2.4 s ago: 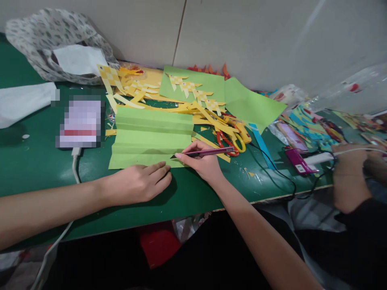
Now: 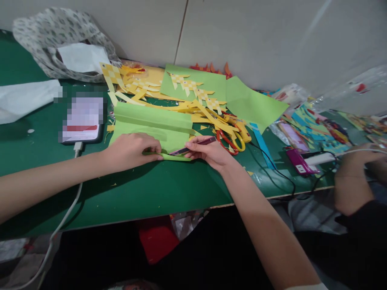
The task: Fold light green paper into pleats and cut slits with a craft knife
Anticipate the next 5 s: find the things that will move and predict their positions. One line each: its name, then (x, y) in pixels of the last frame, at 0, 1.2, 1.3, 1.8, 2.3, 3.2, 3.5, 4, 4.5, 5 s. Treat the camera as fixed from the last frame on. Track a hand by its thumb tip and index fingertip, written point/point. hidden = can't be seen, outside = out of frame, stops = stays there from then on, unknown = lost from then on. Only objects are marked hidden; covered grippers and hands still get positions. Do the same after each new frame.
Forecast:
pink craft knife: (193, 147) (200, 149) (201, 149) (206, 151) (213, 151) (204, 142) (200, 146) (206, 148) (212, 151) (216, 152)
right hand: (185, 144)/(187, 145) (192, 147)/(193, 148) (192, 148)/(194, 148) (198, 149)/(201, 149) (206, 150)/(208, 150) (199, 139)/(200, 141) (192, 145)/(194, 145) (197, 149)/(199, 148) (205, 151)/(206, 150) (210, 152)/(211, 152)

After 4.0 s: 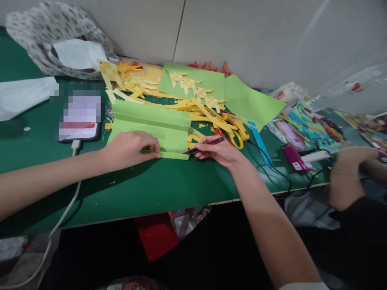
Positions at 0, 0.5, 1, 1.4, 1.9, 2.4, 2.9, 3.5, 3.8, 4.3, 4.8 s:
pleated light green paper sheet: (152, 129) (151, 129) (151, 128) (151, 129) (152, 129) (156, 138) (148, 147) (146, 146) (148, 147) (151, 146) (151, 145)
pink craft knife: (204, 146) (211, 149) (214, 150) (217, 151) (225, 134) (212, 132) (206, 128) (207, 128) (210, 127) (209, 131) (208, 131)
left hand: (161, 155)/(154, 153) (161, 155)/(154, 153) (161, 155)/(154, 153) (160, 155)/(154, 154) (159, 152)/(155, 153) (169, 137)/(162, 139) (189, 130)/(184, 129) (189, 124)/(181, 125) (182, 133)/(177, 129) (183, 133)/(179, 129) (180, 130)/(179, 126)
right hand: (195, 146)/(198, 146) (203, 148)/(204, 148) (208, 150)/(209, 150) (212, 151)/(214, 151) (248, 118)/(219, 129) (192, 135)/(206, 132) (183, 136)/(198, 130) (183, 131)/(199, 129) (184, 135)/(200, 127) (177, 143)/(195, 129) (179, 141)/(197, 129)

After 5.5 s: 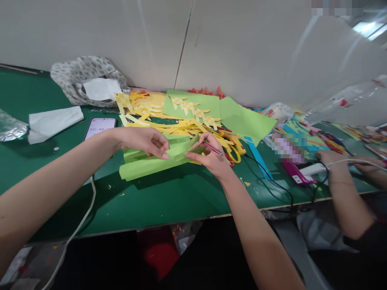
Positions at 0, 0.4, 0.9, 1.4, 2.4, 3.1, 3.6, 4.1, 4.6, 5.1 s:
pleated light green paper sheet: (160, 158) (161, 157) (162, 156) (162, 155) (170, 158) (179, 154) (185, 147) (189, 155) (184, 159) (179, 152)
pink craft knife: (209, 146) (211, 146) (210, 144) (209, 144) (184, 156) (205, 149) (277, 140) (242, 134) (194, 130) (231, 132)
light green paper strip: hidden hidden hidden (170, 140) (166, 135) (166, 135) (166, 135) (166, 135) (167, 134) (184, 130)
left hand: (170, 159)/(160, 155) (168, 155)/(160, 152) (163, 157)/(153, 153) (154, 159)/(156, 157) (150, 173)/(156, 173) (166, 172)/(164, 173) (151, 141)/(148, 144) (162, 166)/(151, 162) (162, 174)/(153, 168) (156, 168)/(149, 166)
right hand: (185, 155)/(201, 144) (187, 154)/(202, 143) (188, 153)/(202, 143) (187, 152)/(203, 143) (168, 172)/(180, 163) (185, 150)/(200, 155) (263, 123)/(274, 131) (229, 136)/(235, 131) (190, 142)/(188, 133) (217, 128)/(225, 131)

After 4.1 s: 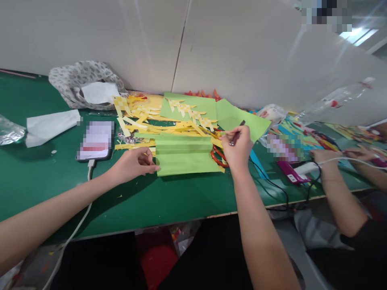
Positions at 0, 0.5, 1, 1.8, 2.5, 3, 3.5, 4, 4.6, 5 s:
pleated light green paper sheet: (186, 156) (181, 160) (176, 153) (168, 151) (169, 147) (168, 146) (169, 147) (177, 147) (188, 145) (170, 144)
pink craft knife: (236, 135) (190, 132) (226, 133) (187, 155) (180, 172) (178, 167) (181, 168) (209, 169) (218, 167) (212, 171)
light green paper strip: (163, 136) (164, 135) (180, 132) (206, 136) stops
left hand: (160, 167)/(148, 163) (159, 175)/(150, 170) (153, 169)/(146, 167) (146, 164)/(142, 157) (149, 165)/(145, 167) (149, 165)/(142, 165) (148, 165)/(142, 165) (148, 165)/(141, 166) (147, 165)/(140, 166) (148, 159)/(137, 153)
right hand: (224, 137)/(230, 132) (187, 144)/(185, 135) (212, 129)/(220, 133) (182, 145)/(173, 153) (167, 164)/(170, 165) (158, 163)/(172, 157) (165, 160)/(175, 158) (196, 159)/(204, 159) (203, 159)/(214, 158) (194, 163)/(203, 162)

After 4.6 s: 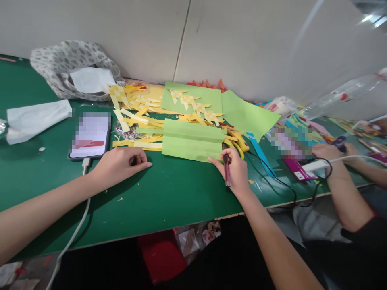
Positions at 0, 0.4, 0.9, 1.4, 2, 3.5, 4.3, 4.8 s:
pleated light green paper sheet: (193, 141) (174, 140) (173, 141) (175, 145) stops
pink craft knife: (226, 165) (220, 170) (215, 171) (221, 171) (220, 165) (176, 164) stops
left hand: (150, 163)/(141, 165) (150, 157)/(138, 151) (146, 152)/(131, 149) (148, 166)/(136, 159) (146, 168)/(139, 162) (143, 170)/(141, 163) stops
right hand: (210, 157)/(221, 156) (201, 162)/(210, 160) (198, 164)/(205, 162) (213, 160)/(210, 160) (201, 153)/(195, 152) (157, 164)/(165, 167) stops

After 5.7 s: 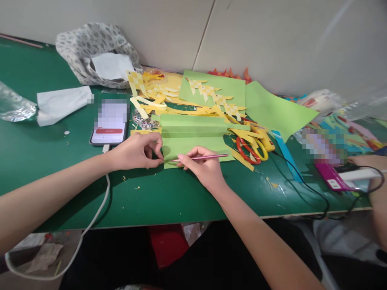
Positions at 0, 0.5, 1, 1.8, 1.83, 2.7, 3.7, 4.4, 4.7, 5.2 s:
pink craft knife: (198, 158) (197, 159) (198, 159) (203, 157) (205, 158) (199, 156) (215, 155) (199, 156) (198, 156) (218, 154)
right hand: (176, 155)/(185, 161) (176, 156)/(184, 162) (177, 155)/(185, 161) (182, 155)/(190, 161) (183, 155)/(191, 161) (178, 155)/(186, 159) (195, 153)/(202, 158) (179, 155)/(186, 159) (178, 155)/(185, 160) (198, 153)/(204, 157)

